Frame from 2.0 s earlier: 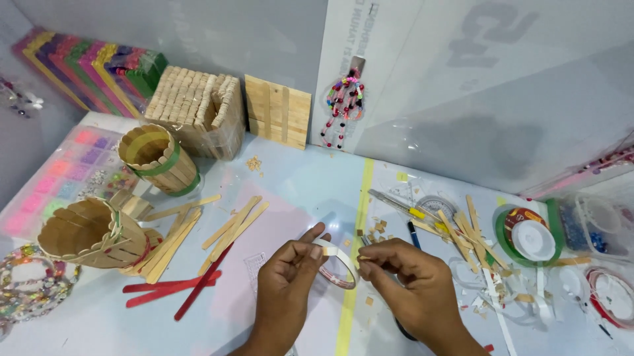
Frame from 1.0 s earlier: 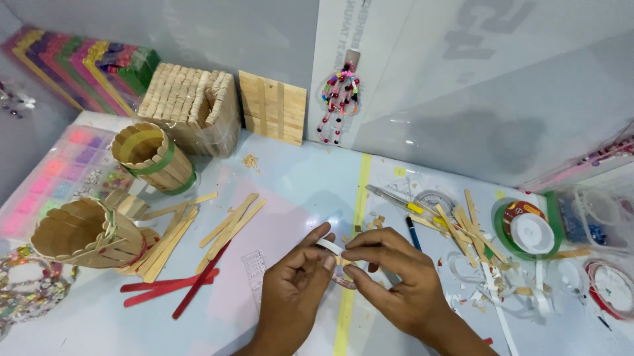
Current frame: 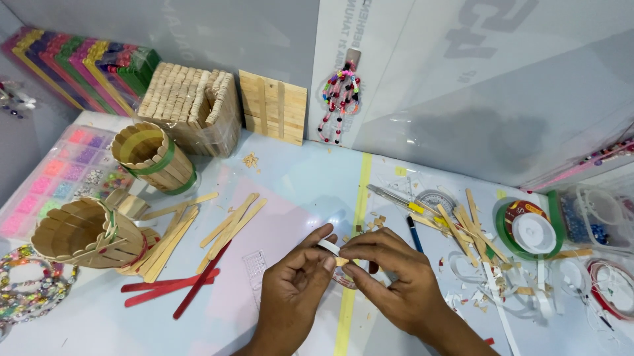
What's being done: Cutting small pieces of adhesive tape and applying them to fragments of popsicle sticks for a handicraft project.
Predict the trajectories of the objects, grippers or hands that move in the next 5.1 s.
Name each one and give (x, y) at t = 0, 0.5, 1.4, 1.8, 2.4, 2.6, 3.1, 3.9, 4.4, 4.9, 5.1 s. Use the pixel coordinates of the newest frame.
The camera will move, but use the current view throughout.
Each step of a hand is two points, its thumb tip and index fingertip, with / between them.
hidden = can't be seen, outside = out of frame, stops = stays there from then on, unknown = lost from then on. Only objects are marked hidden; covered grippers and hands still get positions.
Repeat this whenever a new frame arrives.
roll of white double-sided tape: (339, 262) (339, 261) (338, 266) (338, 263) (350, 264) (349, 259) (345, 244) (339, 237) stops
small popsicle stick fragment: hidden hidden hidden hidden hidden hidden hidden hidden (360, 228) (357, 236) (352, 239)
left hand: (332, 263)/(340, 264) (333, 265)/(342, 262) (325, 265)/(341, 267) (331, 262)/(336, 272) (334, 265)/(337, 268) (325, 253)/(332, 258) (319, 245)/(323, 255) (320, 247)/(327, 255) stops
right hand: (347, 269)/(340, 253) (341, 267)/(339, 253) (338, 268)/(338, 256) (334, 273)/(337, 236) (341, 272)/(341, 255) (348, 267)/(344, 250) (363, 244)/(356, 237) (347, 241)/(360, 251) (369, 229)/(364, 219) (360, 242)/(355, 229) (355, 245)/(348, 232)

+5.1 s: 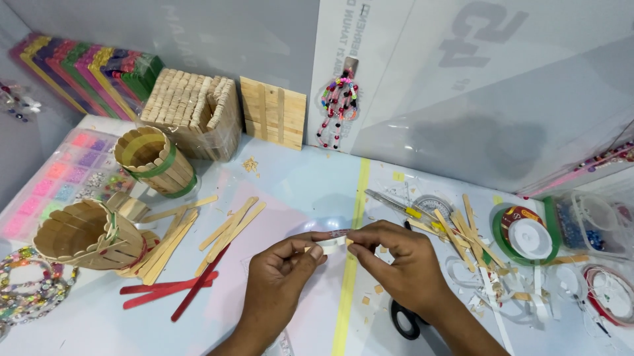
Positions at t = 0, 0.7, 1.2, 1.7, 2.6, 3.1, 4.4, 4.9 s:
small popsicle stick fragment: (349, 242) (336, 253) (332, 255) (334, 255) (336, 254) (332, 256) stops
left hand: (319, 250)/(326, 257) (324, 256)/(333, 258) (324, 256)/(333, 258) (314, 248)/(324, 246) (322, 252)/(332, 255) (326, 256)/(336, 254) (326, 260)/(331, 258) (332, 262)/(339, 259)
right hand: (352, 249)/(345, 236) (340, 260)/(336, 246) (334, 261)/(330, 248) (353, 248)/(352, 245) (339, 262)/(336, 250) (334, 260)/(331, 248) (335, 263)/(328, 244) (341, 261)/(338, 258)

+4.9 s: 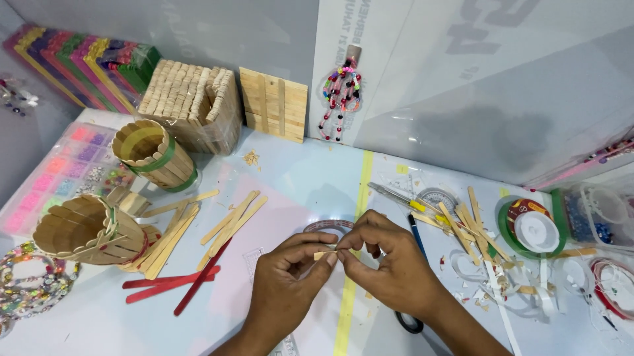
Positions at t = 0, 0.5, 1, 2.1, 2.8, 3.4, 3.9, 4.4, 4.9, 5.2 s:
small popsicle stick fragment: (319, 256) (309, 249) (310, 249) (313, 252) (307, 248) stops
small popsicle stick fragment: hidden (383, 283) hidden (354, 256) (325, 253) (333, 248) stops
left hand: (333, 257)/(341, 254) (323, 252)/(328, 252) (326, 250)/(318, 268) (328, 253)/(332, 253) (321, 248)/(329, 248) stops
right hand: (343, 256)/(339, 253) (375, 266)/(368, 262) (387, 291)/(383, 287) (357, 262)/(352, 256) (326, 261)/(322, 247) (340, 254)/(338, 242) (335, 256)/(334, 242) (336, 254)/(332, 241) (333, 254)/(332, 242) (334, 259)/(333, 226)

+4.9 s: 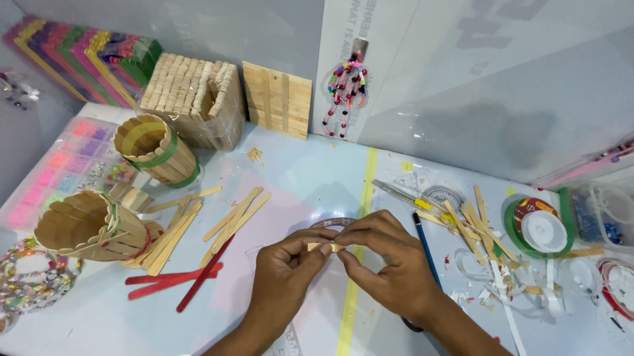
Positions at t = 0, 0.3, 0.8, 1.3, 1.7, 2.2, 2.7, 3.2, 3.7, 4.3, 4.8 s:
roll of white double-sided tape: (334, 228) (335, 233) (352, 243) (354, 244) (356, 254) (347, 240) (345, 238) (348, 241) (351, 242) (343, 235) (344, 235)
small popsicle stick fragment: (337, 247) (337, 247) (336, 244) (343, 255) hidden hidden hidden (348, 253) (341, 259) hidden hidden
left hand: (328, 247)/(337, 245) (327, 247)/(336, 245) (323, 245)/(332, 256) (333, 249)/(340, 249) (342, 260)/(345, 264) (330, 251)/(338, 258) (329, 246)/(341, 246) (333, 255)/(345, 251) (331, 251)/(346, 255) (337, 257)/(342, 254) (334, 254)/(339, 253)
right hand: (337, 253)/(336, 240) (338, 257)/(337, 224) (349, 251)/(349, 237) (357, 259)/(354, 249) (355, 260)/(353, 252) (370, 235)/(358, 229) (367, 238)/(357, 232) (369, 245)/(360, 236) (368, 250)/(357, 238) (371, 252)/(364, 227) (376, 297)/(371, 298)

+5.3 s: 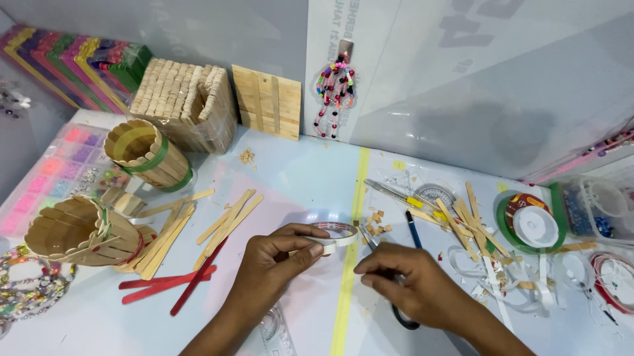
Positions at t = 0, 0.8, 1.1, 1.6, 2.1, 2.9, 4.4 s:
right hand: (363, 279)/(354, 273) (337, 262)/(334, 250) (337, 258)/(333, 245) (334, 257)/(328, 244) (333, 256)/(327, 245) (334, 254)/(327, 243) (340, 256)/(338, 238)

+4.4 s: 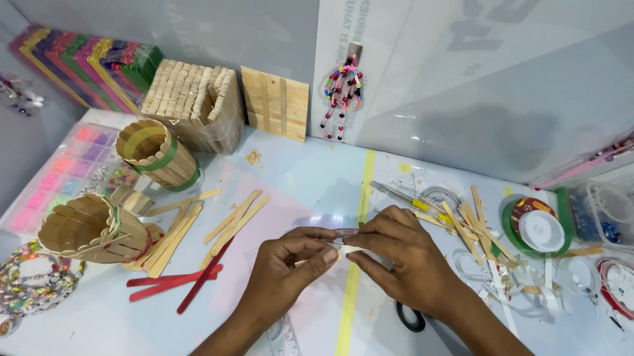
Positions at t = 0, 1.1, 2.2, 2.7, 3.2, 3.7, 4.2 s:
roll of white double-sided tape: (343, 239) (334, 224) (340, 230) stops
small popsicle stick fragment: hidden hidden hidden hidden (376, 224) (373, 233) (369, 235)
left hand: (334, 253)/(340, 253) (313, 237)/(319, 234) (319, 240)/(325, 237) (321, 239)/(329, 241) (325, 245)/(335, 242) (327, 246)/(336, 248) (330, 247)/(338, 246)
right hand: (347, 257)/(345, 240) (383, 265)/(396, 260) (374, 245)/(367, 236) (375, 241)/(377, 242) (385, 227)/(378, 220) (381, 237)/(373, 229) (371, 243)/(366, 231)

